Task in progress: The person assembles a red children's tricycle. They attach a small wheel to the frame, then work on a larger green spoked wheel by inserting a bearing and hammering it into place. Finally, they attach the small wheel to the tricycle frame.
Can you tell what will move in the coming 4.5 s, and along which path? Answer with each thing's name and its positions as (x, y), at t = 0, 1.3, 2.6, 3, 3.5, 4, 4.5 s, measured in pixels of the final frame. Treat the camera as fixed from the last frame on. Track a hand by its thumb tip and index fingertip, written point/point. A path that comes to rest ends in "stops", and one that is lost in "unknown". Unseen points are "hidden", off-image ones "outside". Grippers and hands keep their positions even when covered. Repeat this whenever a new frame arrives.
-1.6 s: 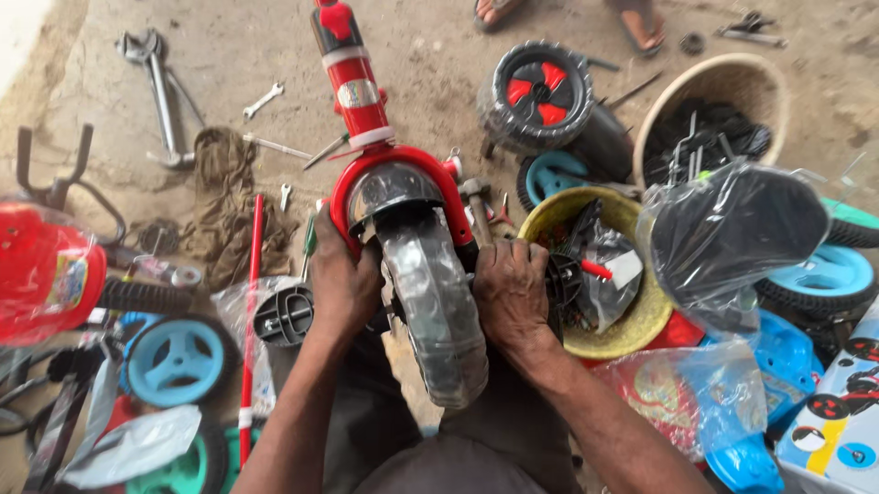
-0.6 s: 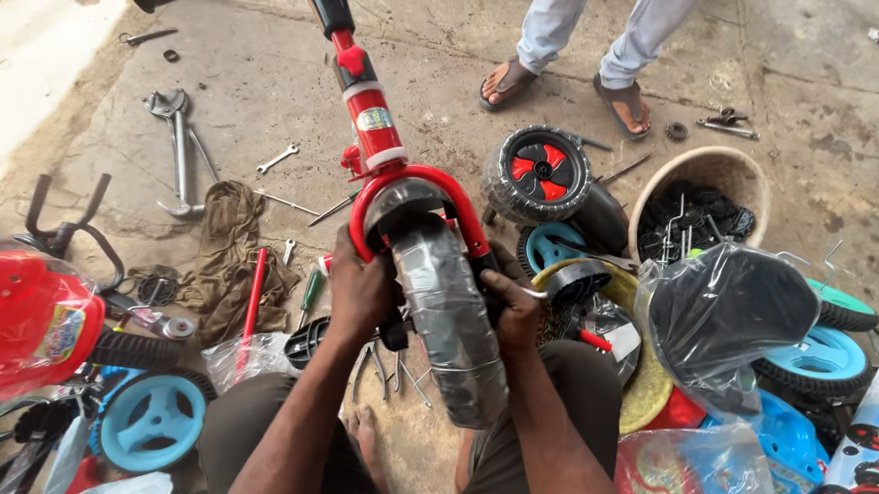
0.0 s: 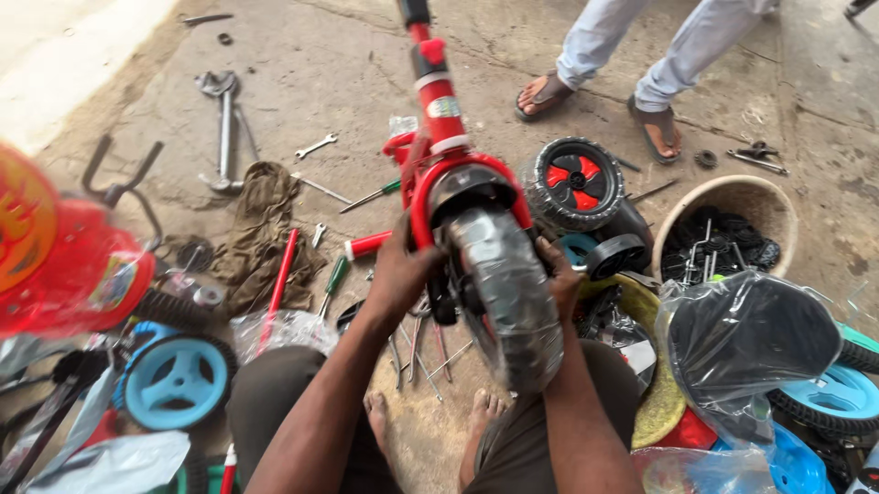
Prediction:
red tricycle frame with front wheel and pedals: (470, 192) (483, 214) (505, 241) (494, 235) (496, 207) (475, 232) (467, 231)
left hand: (435, 242)/(423, 207) (442, 175)/(442, 184) (481, 199)/(486, 188) (470, 199)/(476, 182) (456, 257)/(466, 255) stops
right hand: (537, 248)/(523, 233) (575, 267)/(550, 257) (458, 332)/(456, 325) (456, 324)/(458, 315) (454, 312)/(458, 301) (711, 381)/(681, 366) (628, 299)/(607, 293)

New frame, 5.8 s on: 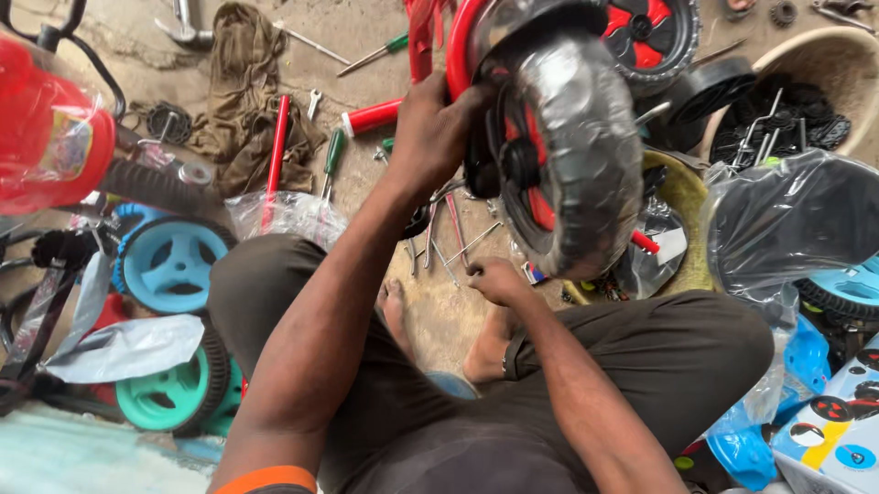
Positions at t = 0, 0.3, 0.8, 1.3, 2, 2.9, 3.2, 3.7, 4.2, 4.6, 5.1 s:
red tricycle frame with front wheel and pedals: (536, 34) (555, 59) (570, 74) (560, 110) (577, 102) (571, 118) (572, 103) (563, 103) (571, 73) (566, 40) (585, 70)
left hand: (486, 90)/(481, 97) (514, 105)/(501, 122) (528, 134)/(523, 137) (517, 148)/(517, 142) (531, 151)/(508, 119) (545, 135)/(521, 76) (531, 128)/(505, 88) (514, 114)/(503, 66) (531, 121)/(512, 138) (523, 94)/(519, 117) (551, 126)/(532, 150)
right hand: (471, 279)/(471, 268) (437, 320)/(445, 314) (505, 239)/(499, 249) (516, 179)/(502, 167) (495, 223)/(486, 224) (503, 212)/(495, 201) (493, 218)/(487, 223) (451, 249)/(449, 254) (470, 278)/(471, 276) (470, 274)/(470, 268) (737, 173)/(757, 147)

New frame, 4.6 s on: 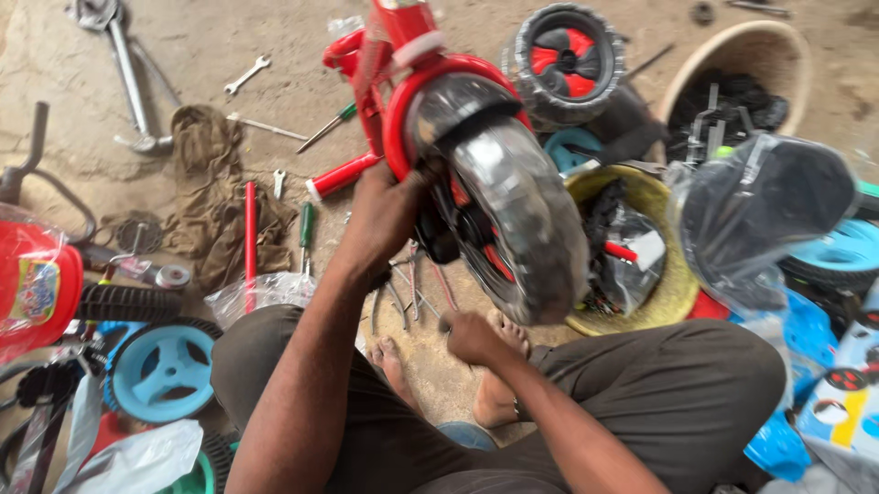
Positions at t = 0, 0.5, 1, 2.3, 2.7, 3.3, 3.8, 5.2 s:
red tricycle frame with front wheel and pedals: (460, 113) (484, 132) (481, 124) (506, 141) (516, 141) (503, 131) (484, 104) (479, 125)
thin metal rod: hidden hidden (567, 407) hidden (559, 261) (497, 283) hidden (548, 176)
left hand: (435, 164)/(441, 182) (468, 184)/(460, 207) (461, 175)/(444, 213) (487, 201)/(476, 210) (490, 199)/(482, 206) (485, 166)/(470, 168) (457, 158)/(437, 143) (516, 216)/(506, 191)
right hand: (450, 328)/(449, 322) (606, 202)/(622, 175) (504, 375)/(514, 369) (509, 253)/(517, 245) (526, 239)/(532, 233) (515, 236)/(497, 219) (504, 187)/(500, 181) (592, 137)/(583, 136)

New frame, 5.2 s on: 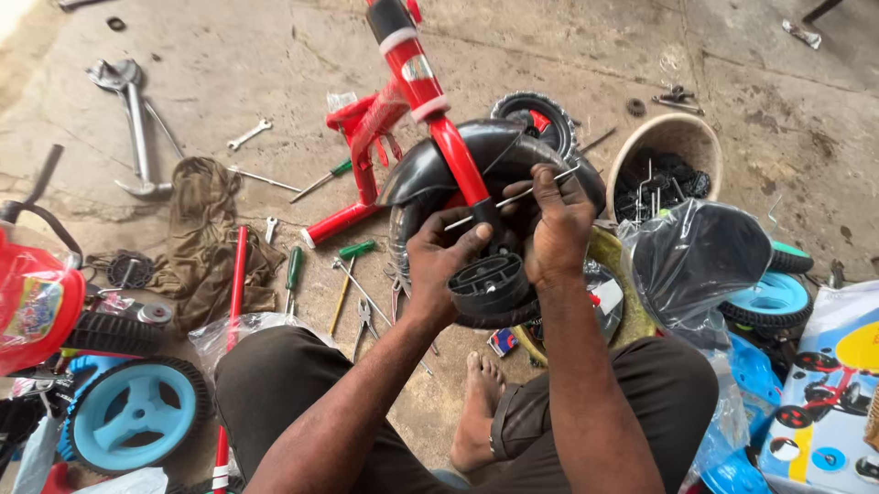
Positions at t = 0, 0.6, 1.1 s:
red tricycle frame with front wheel and pedals: (456, 158) (451, 152) (448, 140)
thin metal rod: (511, 199) (521, 192) (502, 171)
left hand: (486, 230)/(478, 212) (491, 227)/(481, 214) (474, 205)/(456, 198)
right hand: (545, 169)/(538, 169) (553, 160)/(547, 158) (538, 146)/(537, 148)

